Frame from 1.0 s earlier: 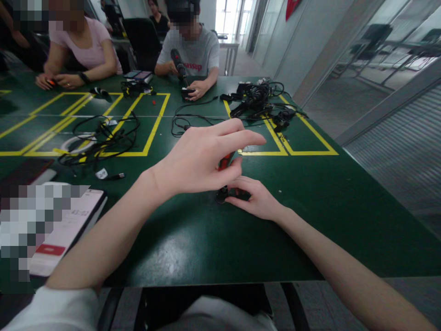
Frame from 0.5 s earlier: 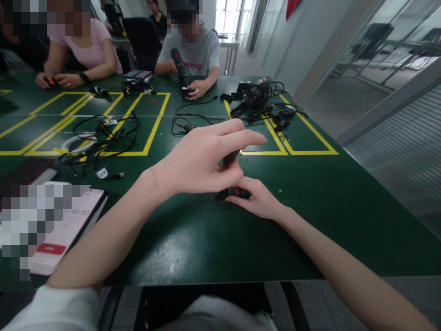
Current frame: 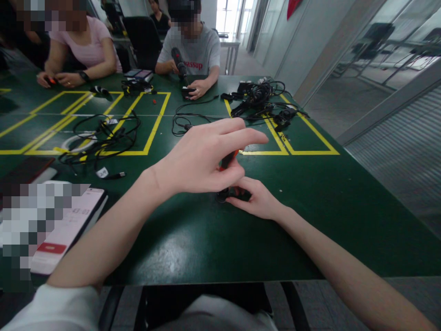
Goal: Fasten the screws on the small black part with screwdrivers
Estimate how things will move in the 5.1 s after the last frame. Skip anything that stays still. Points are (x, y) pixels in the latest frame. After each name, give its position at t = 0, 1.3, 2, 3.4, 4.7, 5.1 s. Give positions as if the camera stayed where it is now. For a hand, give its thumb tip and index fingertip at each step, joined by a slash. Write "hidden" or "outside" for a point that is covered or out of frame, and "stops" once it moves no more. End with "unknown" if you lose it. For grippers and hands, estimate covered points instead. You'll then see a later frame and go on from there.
orange and black screwdriver: (227, 162) (230, 168) (227, 163) (227, 165) (230, 166) (237, 148)
left hand: (234, 157)/(264, 148) (235, 161)/(259, 155) (236, 158)/(257, 148) (233, 160)/(257, 153) (238, 156)/(258, 150) (241, 158)/(262, 152)
right hand: (225, 199)/(224, 192) (222, 200)/(220, 191) (233, 194)/(221, 185) (232, 187)/(226, 189) stops

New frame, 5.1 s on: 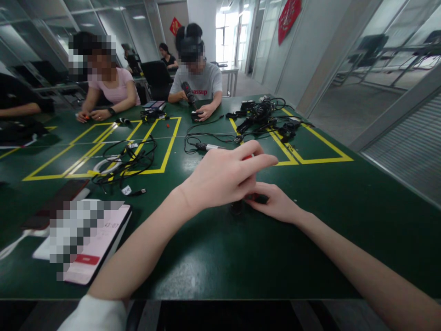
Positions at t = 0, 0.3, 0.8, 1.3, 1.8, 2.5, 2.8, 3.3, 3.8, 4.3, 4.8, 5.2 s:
orange and black screwdriver: (247, 161) (243, 181) (244, 180) (242, 185) (246, 159) (243, 183) (244, 181) (244, 180) (245, 181) (244, 180) (244, 187) (243, 193)
right hand: (247, 200)/(242, 200) (250, 201)/(242, 201) (249, 200)/(243, 200) (249, 197)/(244, 199) (249, 200)/(243, 201) (245, 201)/(241, 204) (245, 202)/(241, 206) (250, 199)/(247, 203) (247, 198)/(242, 204) (245, 198)/(240, 203) (246, 198)/(240, 200) (235, 212)/(231, 201)

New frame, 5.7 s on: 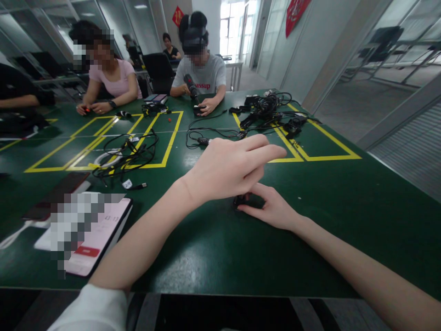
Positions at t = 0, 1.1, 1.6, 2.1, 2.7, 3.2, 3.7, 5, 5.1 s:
orange and black screwdriver: (245, 197) hidden (255, 155) (256, 157) (252, 183) (250, 183) (252, 184) (264, 180) (268, 177)
small black part: (250, 201) (253, 205) (251, 204) (252, 204) (254, 205) (252, 203) (255, 205) (258, 210) (258, 210)
left hand: (258, 161)/(276, 158) (259, 168)/(284, 163) (257, 164)/(282, 163) (263, 168)/(285, 163) (262, 170)/(283, 166) (264, 167)/(284, 164) (265, 172)/(285, 164) (276, 176)/(303, 174) (288, 183)/(299, 183)

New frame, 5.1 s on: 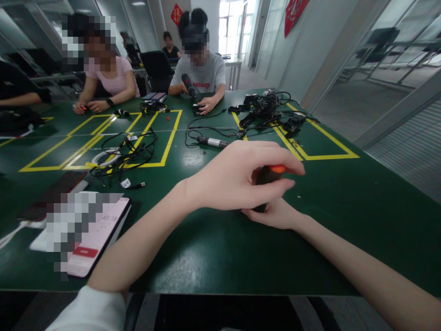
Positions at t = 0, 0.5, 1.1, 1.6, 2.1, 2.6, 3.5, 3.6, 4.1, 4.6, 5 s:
orange and black screwdriver: (269, 176) (261, 178) (256, 175) stops
small black part: (258, 209) (251, 203) stops
left hand: (290, 181)/(301, 182) (296, 158)/(282, 165) (272, 155)/(267, 158) (270, 150)/(262, 159) (274, 149)/(264, 160) (276, 153)/(264, 163) (277, 154)/(266, 158) (280, 163)/(269, 158) (269, 152)/(262, 158) (275, 148)/(263, 162) (287, 167)/(268, 168)

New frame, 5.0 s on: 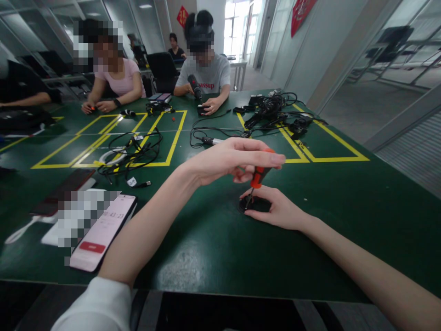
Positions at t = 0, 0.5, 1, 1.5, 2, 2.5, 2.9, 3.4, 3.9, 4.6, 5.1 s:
orange and black screwdriver: (259, 175) (257, 175) (248, 179) (255, 185) (251, 184) (255, 184) (262, 157) (261, 184) (261, 186) (260, 183) (258, 187)
left hand: (294, 169)/(274, 169) (291, 161)/(274, 160) (296, 172)/(261, 164) (261, 171)/(284, 165) (265, 172)/(276, 167) (262, 172)/(284, 167) (264, 170)/(279, 164) (267, 176)/(285, 170) (271, 180)/(283, 170) (267, 177)/(296, 163) (266, 179)/(299, 167)

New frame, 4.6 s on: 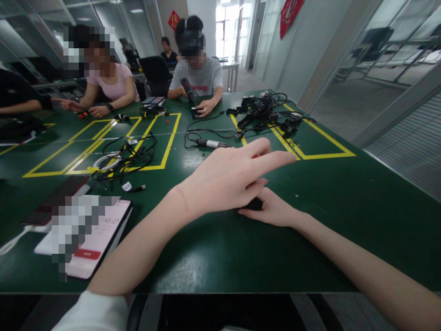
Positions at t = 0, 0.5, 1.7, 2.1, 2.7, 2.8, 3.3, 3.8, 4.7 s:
orange and black screwdriver: (252, 182) (250, 186) (248, 182) (250, 182) (251, 183) (252, 181) (250, 178) (219, 169) (227, 205)
small black part: (254, 205) (255, 206) (252, 205) (252, 204) (254, 206) (252, 205) (250, 203) (247, 199) (270, 192)
left hand: (258, 176)/(284, 162) (257, 178)/(287, 165) (253, 173)/(281, 163) (255, 171)/(284, 161) (260, 174)/(280, 166) (259, 171)/(282, 165) (264, 164)/(278, 158) (221, 146)/(232, 141) (244, 197)/(246, 185)
right hand: (238, 211)/(239, 204) (238, 212)/(237, 203) (238, 212)/(239, 203) (238, 212)/(236, 202) (237, 212)/(236, 202) (238, 212)/(236, 202) (238, 212)/(236, 203) (241, 204)/(238, 204) (255, 177)/(275, 196)

